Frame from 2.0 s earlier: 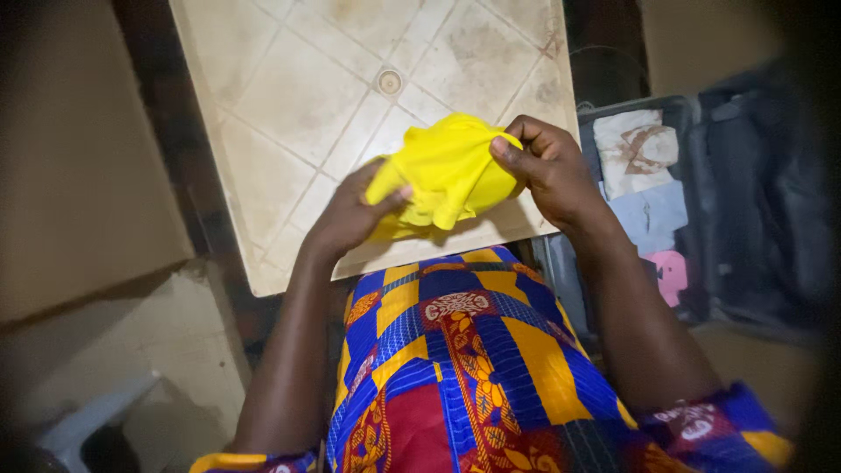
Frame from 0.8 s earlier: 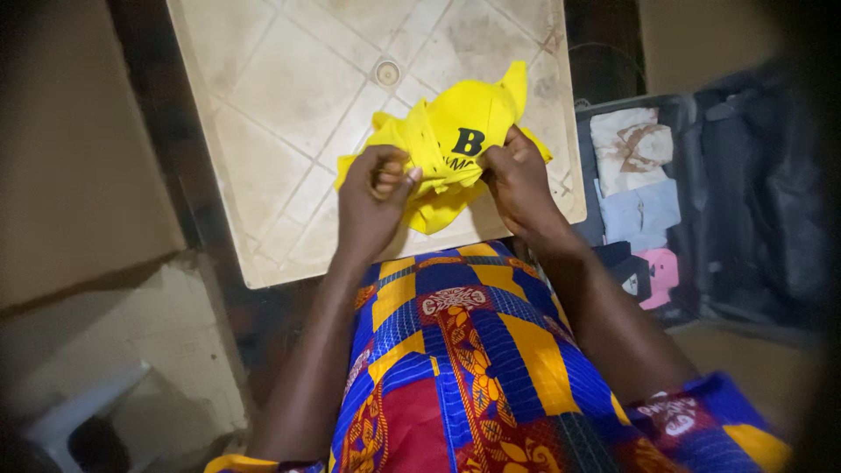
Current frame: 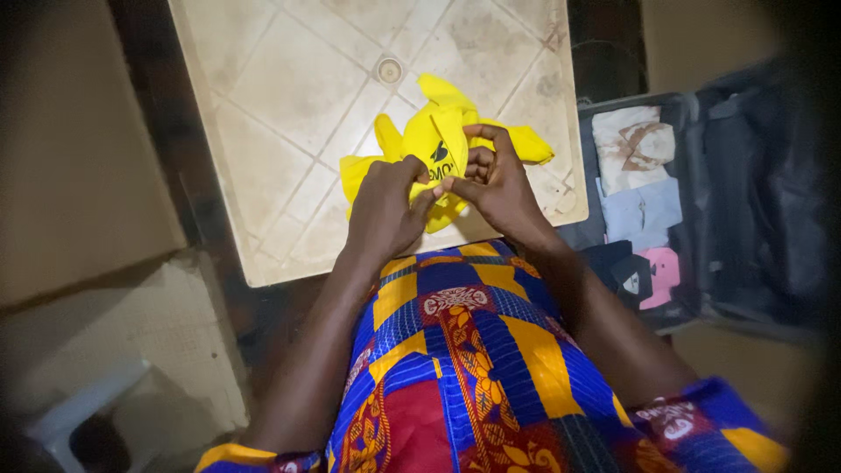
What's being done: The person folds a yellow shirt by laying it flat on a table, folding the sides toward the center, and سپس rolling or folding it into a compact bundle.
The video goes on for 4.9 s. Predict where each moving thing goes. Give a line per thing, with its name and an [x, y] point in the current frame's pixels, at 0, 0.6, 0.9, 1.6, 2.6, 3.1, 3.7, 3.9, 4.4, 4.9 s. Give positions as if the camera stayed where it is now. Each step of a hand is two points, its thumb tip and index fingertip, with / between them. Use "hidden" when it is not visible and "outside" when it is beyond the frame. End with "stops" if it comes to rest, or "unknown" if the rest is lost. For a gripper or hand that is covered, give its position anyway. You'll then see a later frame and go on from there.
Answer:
yellow polo shirt: [439, 151] [459, 167] [470, 180] [476, 170] [453, 178] [412, 183] [427, 162] [420, 170] [414, 174] [401, 187]
left hand: [439, 191]/[424, 176] [396, 165]/[373, 139] [427, 183]/[435, 181] [420, 213]/[412, 189] [388, 188]/[366, 149] [328, 155]/[351, 145] [348, 136]/[392, 124] [390, 149]/[398, 143] [401, 158]/[409, 164] [374, 144]/[397, 145]
right hand: [447, 184]/[467, 129] [516, 172]/[493, 132] [511, 156]/[489, 130] [558, 124]/[531, 112] [533, 152]/[532, 131] [438, 254]/[408, 216] [415, 220]/[399, 172] [400, 284]/[377, 224] [435, 174]/[440, 170] [431, 193]/[434, 163]

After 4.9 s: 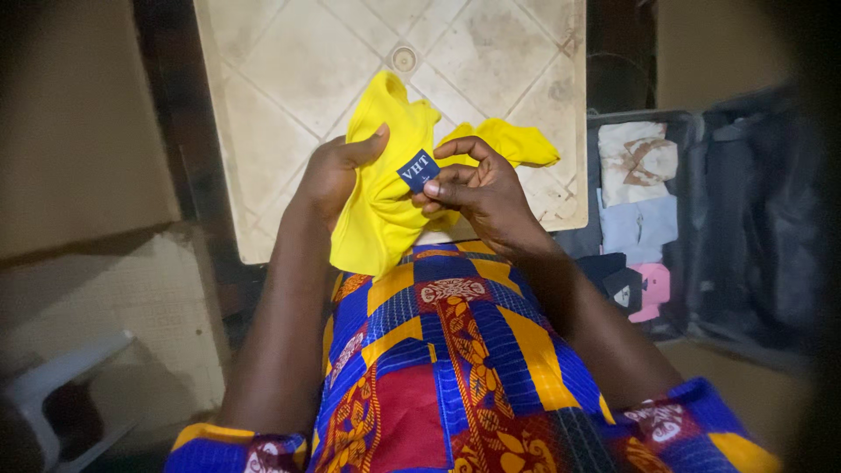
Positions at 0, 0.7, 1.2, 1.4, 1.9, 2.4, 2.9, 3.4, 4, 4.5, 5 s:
yellow polo shirt: [405, 175] [405, 175] [395, 149] [379, 149] [427, 164] [424, 155] [419, 151] [373, 154] [402, 147] [428, 173] [416, 163]
left hand: [382, 129]/[403, 132] [384, 131]/[415, 133] [334, 93]/[384, 76] [269, 90]/[337, 62] [367, 136]/[403, 122] [347, 112]/[394, 99] [333, 114]/[396, 98] [239, 111]/[301, 78] [401, 164]/[413, 130] [432, 183]/[364, 117] [349, 92]/[344, 89]
right hand: [434, 183]/[439, 154] [439, 180]/[439, 153] [442, 181]/[450, 140] [447, 190]/[446, 134] [447, 163]/[442, 138] [480, 152]/[457, 143] [472, 149]/[456, 147] [472, 203]/[475, 183] [456, 193]/[462, 134] [459, 148]/[451, 141] [465, 130]/[461, 90]

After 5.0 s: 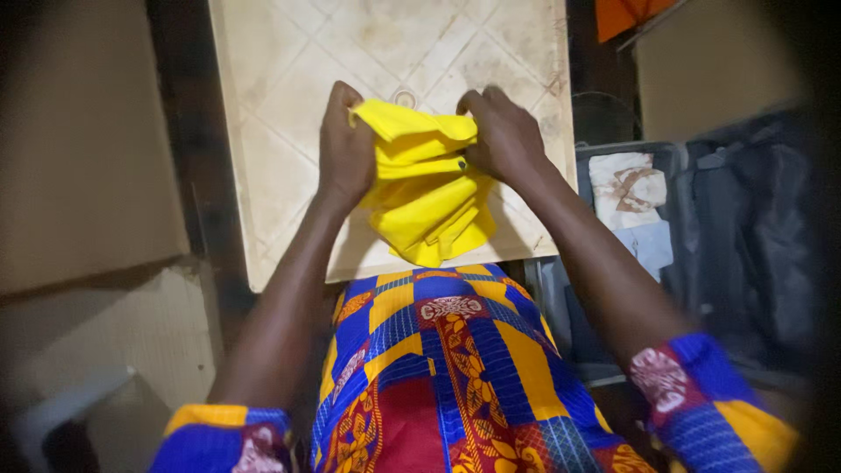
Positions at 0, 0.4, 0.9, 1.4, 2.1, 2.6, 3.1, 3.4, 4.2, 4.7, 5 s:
yellow polo shirt: [423, 177] [442, 65] [437, 94] [442, 113] [441, 137] [431, 134] [431, 149] [443, 144] [413, 126] [409, 130] [400, 123]
left hand: [363, 112]/[359, 110] [377, 26]/outside [407, 178]/[397, 154] [437, 177]/[434, 165] [445, 184]/[424, 167] [412, 157]/[404, 134] [393, 155]/[388, 152] [438, 182]/[423, 168] [385, 122]/[412, 119] [379, 126]/[389, 126] [319, 114]/[328, 118]
right hand: [468, 149]/[464, 112] outside [446, 133]/[452, 119] [448, 160]/[456, 141] [475, 149]/[477, 134] [456, 153]/[462, 133] [431, 183]/[443, 157] [456, 145]/[448, 140] [422, 138]/[425, 128] [435, 117]/[423, 126] [505, 90]/[479, 93]

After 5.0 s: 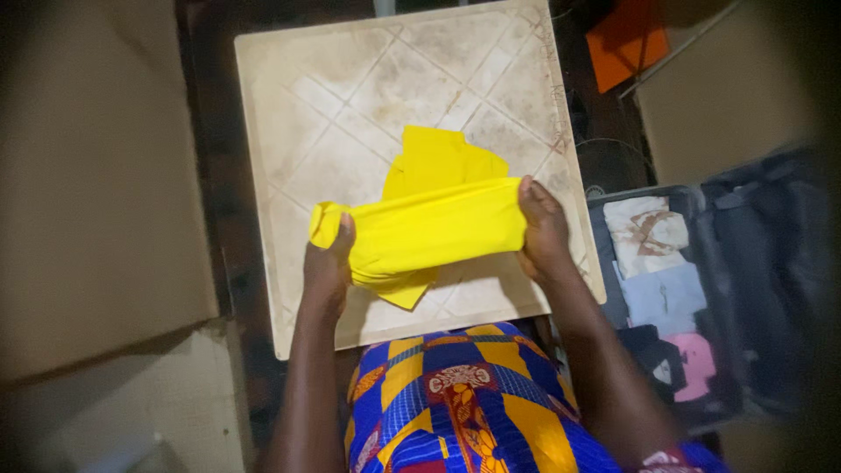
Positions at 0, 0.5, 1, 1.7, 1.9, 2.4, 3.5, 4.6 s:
yellow polo shirt: [427, 217] [419, 219] [408, 215] [406, 222] [412, 208] [406, 221] [402, 230] [395, 231]
left hand: [349, 217]/[356, 215] [348, 221]/[358, 205] [296, 224]/[337, 198] [360, 238]/[333, 213] [393, 221]/[384, 222] [345, 215]/[347, 226] [354, 243]/[357, 234] [316, 223]/[331, 194]
right hand: [528, 181]/[502, 182] [515, 205]/[480, 209] [538, 201]/[508, 180] [437, 217]/[448, 224] [391, 251]/[387, 231] [432, 273]/[442, 249] [436, 256]/[429, 237] [399, 269]/[409, 250]

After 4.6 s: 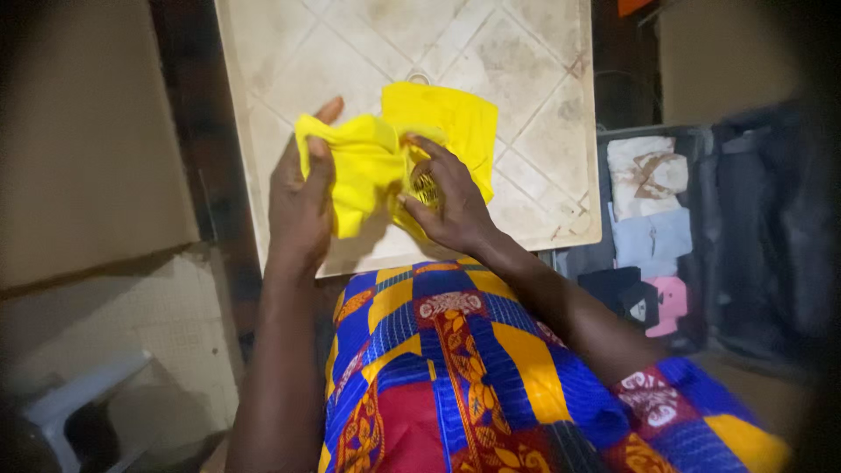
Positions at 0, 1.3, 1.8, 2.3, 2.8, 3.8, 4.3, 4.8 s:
yellow polo shirt: [405, 155] [418, 147] [428, 157] [426, 162] [428, 161] [424, 165] [416, 163] [429, 140]
left hand: [317, 135]/[334, 105] [347, 146]/[388, 134] [391, 186]/[405, 170] [372, 157]/[373, 164] [366, 158]/[364, 139] [373, 182]/[362, 142] [364, 136]/[341, 92] [415, 160]/[412, 173]
right hand: [406, 201]/[418, 181] [423, 184]/[436, 158] [459, 163]/[467, 160] [465, 162]/[469, 150] [469, 159]/[467, 147] [469, 186]/[473, 174] [450, 161]/[455, 171] [433, 162]/[435, 170]

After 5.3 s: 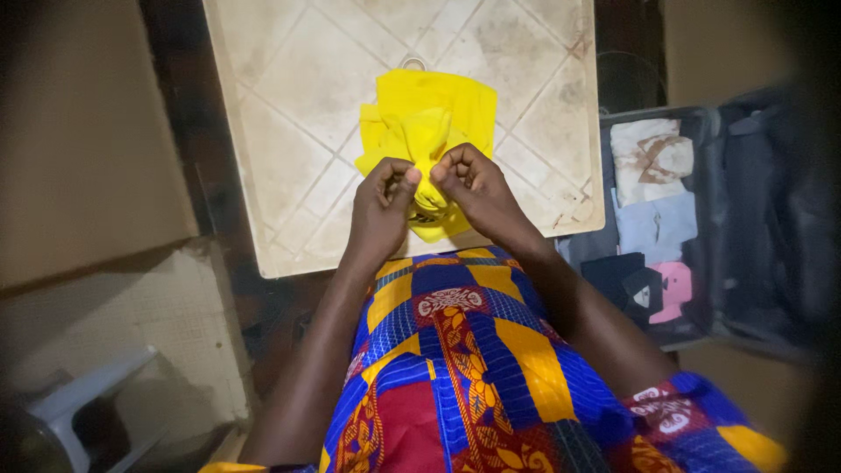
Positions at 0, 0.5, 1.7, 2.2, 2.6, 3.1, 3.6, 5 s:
yellow polo shirt: [427, 142] [426, 139] [425, 141] [427, 144] [425, 146] [426, 144] [426, 138] [472, 141]
left hand: [416, 172]/[416, 176] [412, 163]/[415, 177] [416, 159]/[422, 172] [412, 149]/[427, 152] [402, 152]/[428, 157] [399, 141]/[425, 139] [412, 145]/[441, 154] [431, 177]/[389, 145]
right hand: [438, 171]/[441, 173] [434, 184]/[435, 182] [429, 164]/[436, 187] [427, 185]/[435, 203] [443, 148]/[427, 169] [448, 154]/[424, 164] [450, 140]/[443, 160] [576, 91]/[533, 56]

